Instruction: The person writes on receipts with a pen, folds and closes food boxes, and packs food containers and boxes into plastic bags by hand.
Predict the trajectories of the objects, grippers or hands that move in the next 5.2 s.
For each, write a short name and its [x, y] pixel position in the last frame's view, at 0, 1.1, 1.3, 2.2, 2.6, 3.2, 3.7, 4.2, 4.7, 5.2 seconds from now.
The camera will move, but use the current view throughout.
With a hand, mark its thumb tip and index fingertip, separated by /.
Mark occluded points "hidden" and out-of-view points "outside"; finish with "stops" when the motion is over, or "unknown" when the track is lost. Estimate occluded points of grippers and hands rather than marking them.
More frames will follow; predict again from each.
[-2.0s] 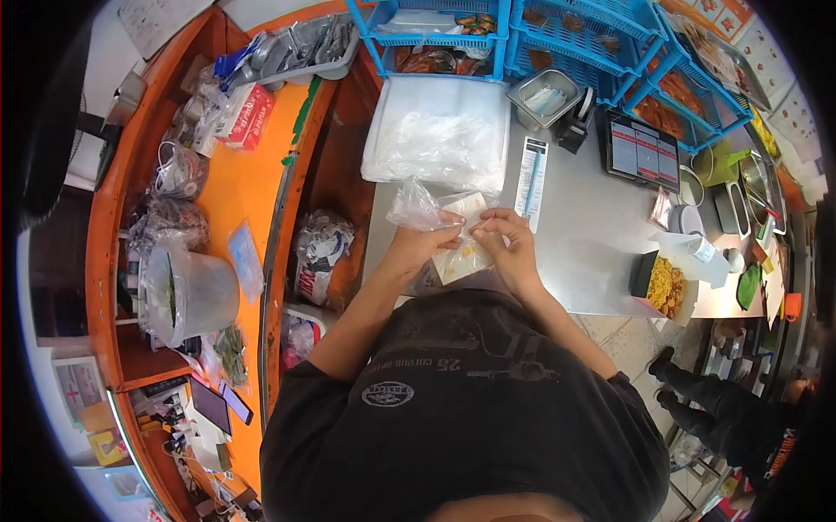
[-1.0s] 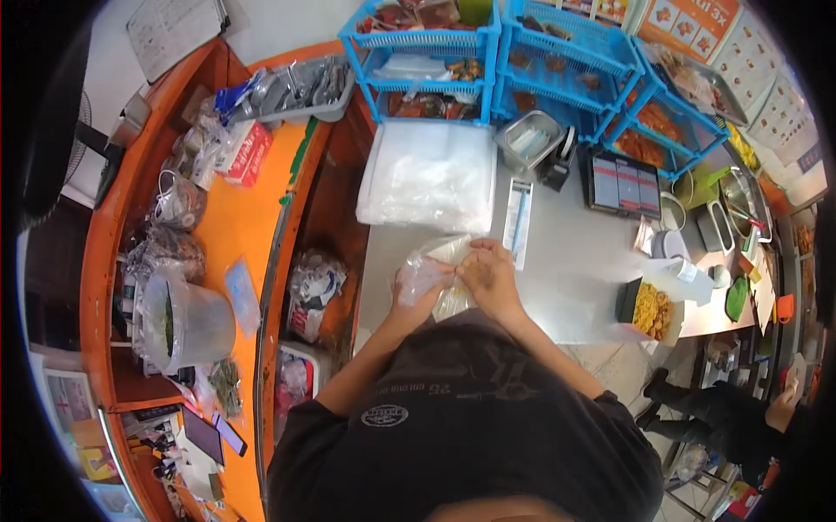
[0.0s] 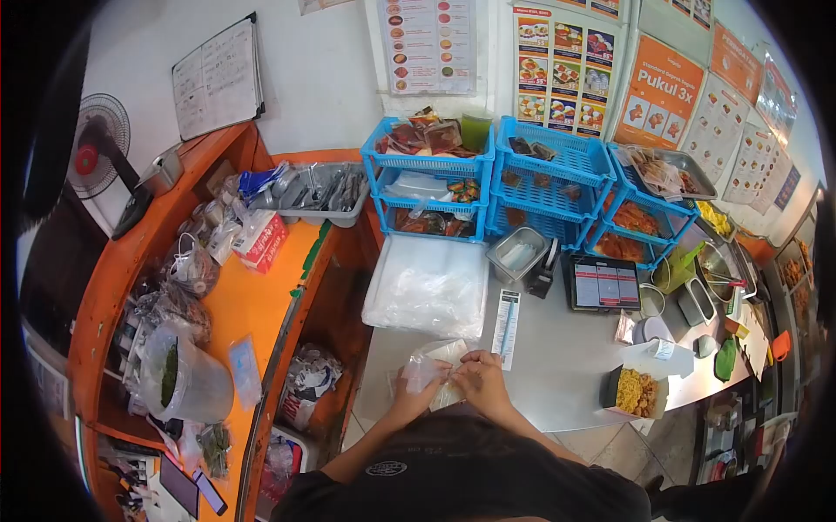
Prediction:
clear plastic bag with food box inside: [440, 372] [449, 373] [458, 352] [458, 352] [458, 352] [458, 352] [458, 352] [458, 352] [458, 352] [438, 375]
white printed receipt: [506, 329] [506, 329] [504, 327] [484, 330] [483, 346] [490, 354] [475, 361] [473, 336] [481, 350] [467, 380]
left hand: [442, 377]/[446, 369] [438, 377]/[440, 365] [417, 351]/[411, 325] [487, 298]/[485, 291] [482, 325]/[482, 318] [493, 329]/[493, 316] [473, 349]/[472, 333] [470, 307]/[465, 292] [458, 296]/[456, 301] [454, 340]/[453, 345]
right hand: [456, 377]/[460, 374] [496, 344]/[495, 343] [504, 357]/[513, 343] [529, 346]/[526, 337] [544, 270]/[541, 275] [496, 315]/[490, 303] [543, 267]/[540, 274] [522, 298]/[527, 273] [505, 375]/[516, 333] [474, 403]/[502, 366]

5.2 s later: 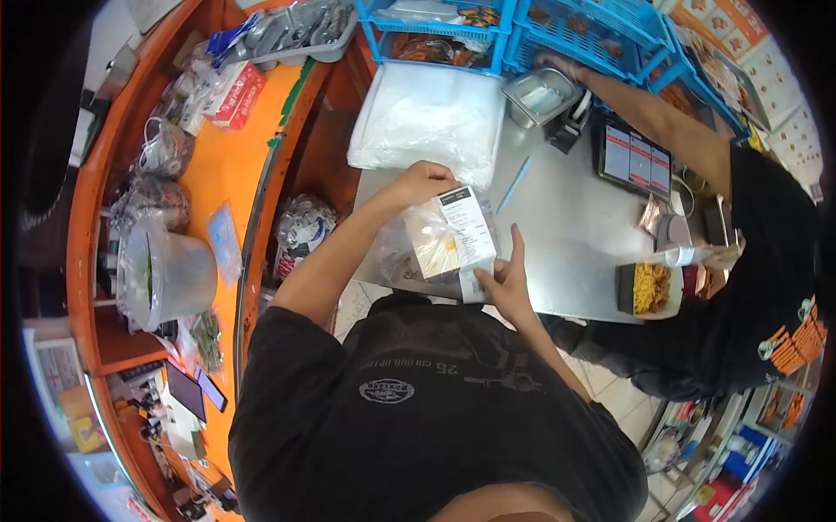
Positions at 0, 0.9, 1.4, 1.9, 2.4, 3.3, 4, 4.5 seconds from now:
clear plastic bag with food box inside: [434, 240] [417, 257] [423, 253] [402, 248] [223, 185] [206, 89] [226, 92] [226, 92]
white printed receipt: [472, 241] [477, 250] [475, 247] [457, 226] [251, 157] hidden [239, 83] [239, 83]
white printed receipt: hidden hidden hidden hidden hidden hidden [673, 293] [518, 220]
left hand: [458, 188]/[456, 194] [483, 290]/[492, 295] [467, 316]/[462, 312] [436, 239]/[433, 226] [225, 171]/[237, 171] [230, 96]/[229, 85] [346, 160]/[345, 152] [453, 199]/[457, 190]
right hand: [478, 272]/[516, 228] [488, 312]/[523, 294] [488, 296]/[481, 309] [475, 267]/[475, 275] [377, 208]/[379, 221] [399, 227]/[405, 230] [676, 288]/[681, 296] [520, 252]/[519, 230]

